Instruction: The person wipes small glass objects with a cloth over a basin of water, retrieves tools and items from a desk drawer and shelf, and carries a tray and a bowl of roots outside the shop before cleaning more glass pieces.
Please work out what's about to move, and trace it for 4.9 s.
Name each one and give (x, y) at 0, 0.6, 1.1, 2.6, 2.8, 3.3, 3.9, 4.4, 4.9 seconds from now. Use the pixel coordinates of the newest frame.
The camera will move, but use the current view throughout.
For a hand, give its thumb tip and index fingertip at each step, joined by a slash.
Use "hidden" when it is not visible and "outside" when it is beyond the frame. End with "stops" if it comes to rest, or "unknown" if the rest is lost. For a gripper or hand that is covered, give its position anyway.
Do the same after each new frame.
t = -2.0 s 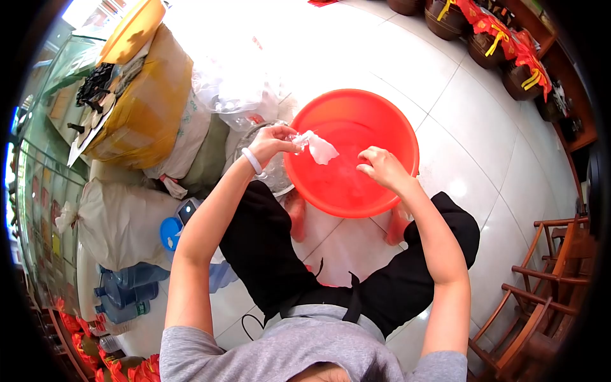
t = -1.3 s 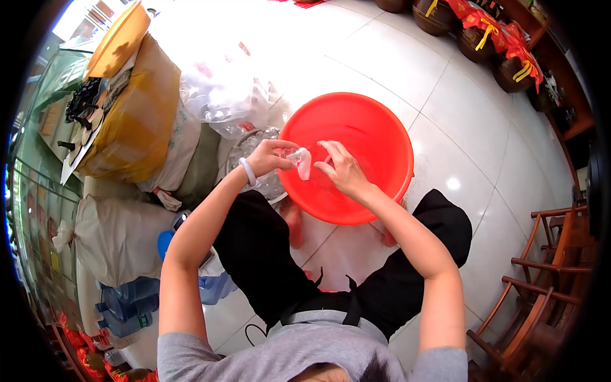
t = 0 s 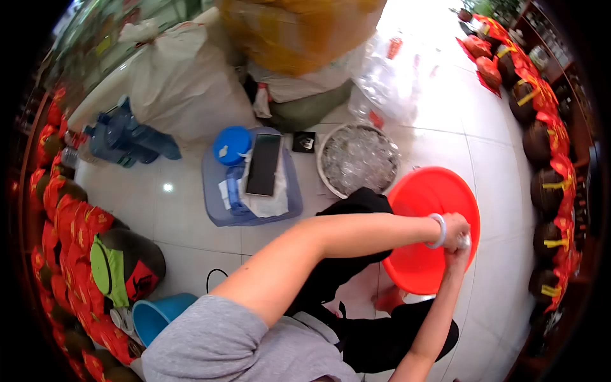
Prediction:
small white wiping cloth: (464, 242) (461, 237) (461, 235) hidden (496, 273) hidden hidden hidden hidden
left hand: (450, 249)/(460, 238) (455, 244)/(462, 231) (449, 238)/(457, 225) (419, 250)/(419, 245) (421, 254)/(419, 244) (529, 357)/(528, 354) (554, 280)/(554, 280) unknown
right hand: (467, 230)/(460, 222) (486, 232)/(472, 240) (485, 231)/(469, 228) (478, 219)/(473, 216) (487, 305)/(484, 302) outside unknown

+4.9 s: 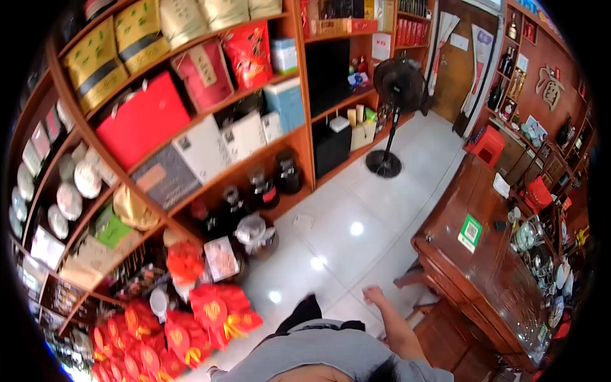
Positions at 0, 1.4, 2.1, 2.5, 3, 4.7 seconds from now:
left hand: (237, 346)/(239, 347) (419, 133)/(418, 133) (449, 121)/(448, 122) (494, 140)/(493, 141) (523, 191)/(522, 193) unknown
right hand: (361, 294)/(362, 297) (459, 176)/(468, 186) (505, 188)/(503, 192) (502, 186)/(500, 186) (500, 187)/(499, 188) unknown

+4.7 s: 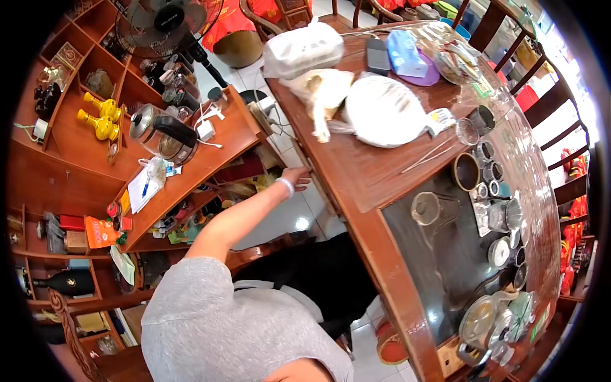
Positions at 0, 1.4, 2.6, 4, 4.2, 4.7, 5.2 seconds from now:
wooden desk drawer: (320, 181) (291, 192) stops
stack of red and blue-white booklets: hidden (315, 189) (315, 189) (316, 189) (313, 192) (305, 193) (274, 198)

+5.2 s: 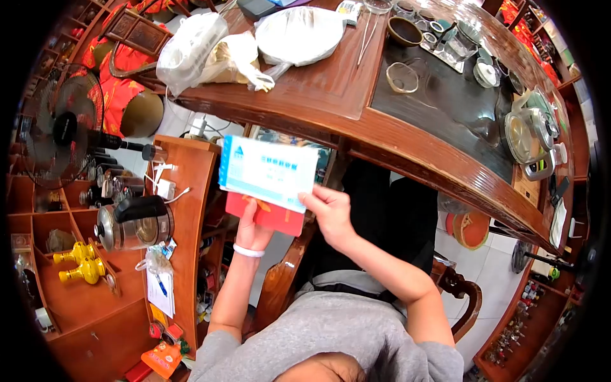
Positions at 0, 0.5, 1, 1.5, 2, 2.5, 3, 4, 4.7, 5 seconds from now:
stack of red and blue-white booklets: (268, 182) (338, 107) stops
teal printed flat packet: (291, 139) (291, 139) (291, 139) (285, 152) (292, 180) (388, 208) (405, 222) (459, 162) (454, 162) (454, 162)
left hand: (254, 200)/(263, 186) (265, 186)/(267, 182) (295, 162)/(299, 164) (286, 159)/(288, 161) (298, 201)/(300, 191) (368, 210)/(368, 179) (373, 220)/(378, 207) (388, 196)/(385, 183) (313, 164)/(305, 163) (310, 168)/(304, 167)
right hand: (305, 194)/(299, 191) (384, 108)/(377, 109) (392, 143)/(392, 141) (354, 202)/(353, 198) (328, 208)/(327, 193) (427, 228)/(427, 221) (412, 241)/(431, 219) (482, 175)/(487, 166) (498, 184)/(500, 175) (409, 218)/(411, 214)

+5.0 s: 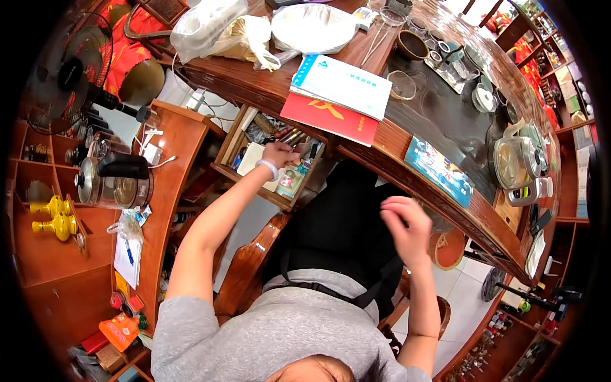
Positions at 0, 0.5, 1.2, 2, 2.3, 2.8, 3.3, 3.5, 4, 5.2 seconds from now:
teal printed flat packet: (439, 171) (439, 171) (439, 171) (439, 171) (439, 171) (439, 171) (439, 171) (439, 171) (440, 171) (265, 177)
thin metal pick tool: (292, 159) (280, 182) (297, 177) (291, 181) (293, 181) (302, 182) (448, 191) (490, 194) hidden hidden
left hand: (297, 157)/(291, 155) (266, 196)/(270, 192) (284, 163)/(287, 162) (281, 167)/(284, 166) (275, 164)/(277, 165) (271, 167)/(273, 165) (270, 170)/(274, 171) (291, 171)/(295, 173) (406, 187)/(408, 187) (253, 174)/(255, 171)
right hand: (388, 212)/(391, 209) (293, 181)/(290, 178) (302, 193)/(301, 187) (297, 197)/(293, 202) (299, 196)/(299, 194) (305, 199)/(300, 197) (434, 187)/(434, 182) (479, 193)/(487, 186) (464, 190)/(469, 182) (293, 196)/(301, 188)

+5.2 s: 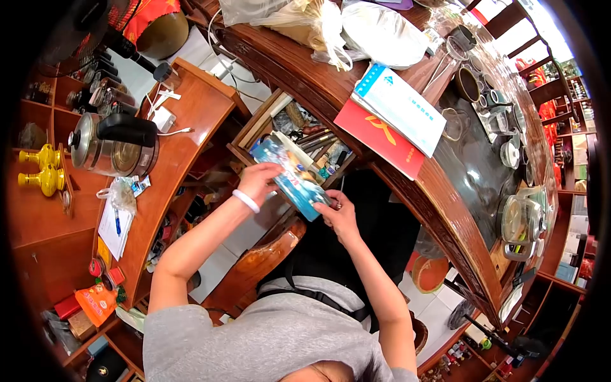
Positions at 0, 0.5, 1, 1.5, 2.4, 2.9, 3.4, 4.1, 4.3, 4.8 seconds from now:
stack of red and blue-white booklets: (391, 119) (391, 119) (391, 119) (391, 119) (391, 119) (391, 119) (382, 137) (301, 154) (304, 145) (314, 137)
teal printed flat packet: (291, 178) (295, 153) (311, 141) (313, 135) (309, 135) (309, 135) (309, 135) hidden hidden hidden
thin metal pick tool: hidden (345, 181) (375, 215) (350, 210) (355, 209) (447, 127) (402, 139) (348, 154) (335, 158) (336, 154)
left hand: (279, 171)/(281, 168) (284, 147)/(286, 145) (295, 133)/(296, 131) (301, 132)/(302, 131) (260, 187)/(263, 188) (263, 187)/(264, 186) (283, 177)/(289, 177) (263, 157)/(265, 153) (269, 148)/(271, 144) (284, 134)/(284, 130)
right hand: (318, 205)/(325, 197) (330, 190)/(332, 183) (357, 221)/(355, 219) (342, 218)/(342, 214) (348, 214)/(348, 208) (433, 137)/(431, 146) (413, 161)/(419, 160) (323, 169)/(330, 168) (326, 165)/(337, 163) (328, 165)/(350, 153)

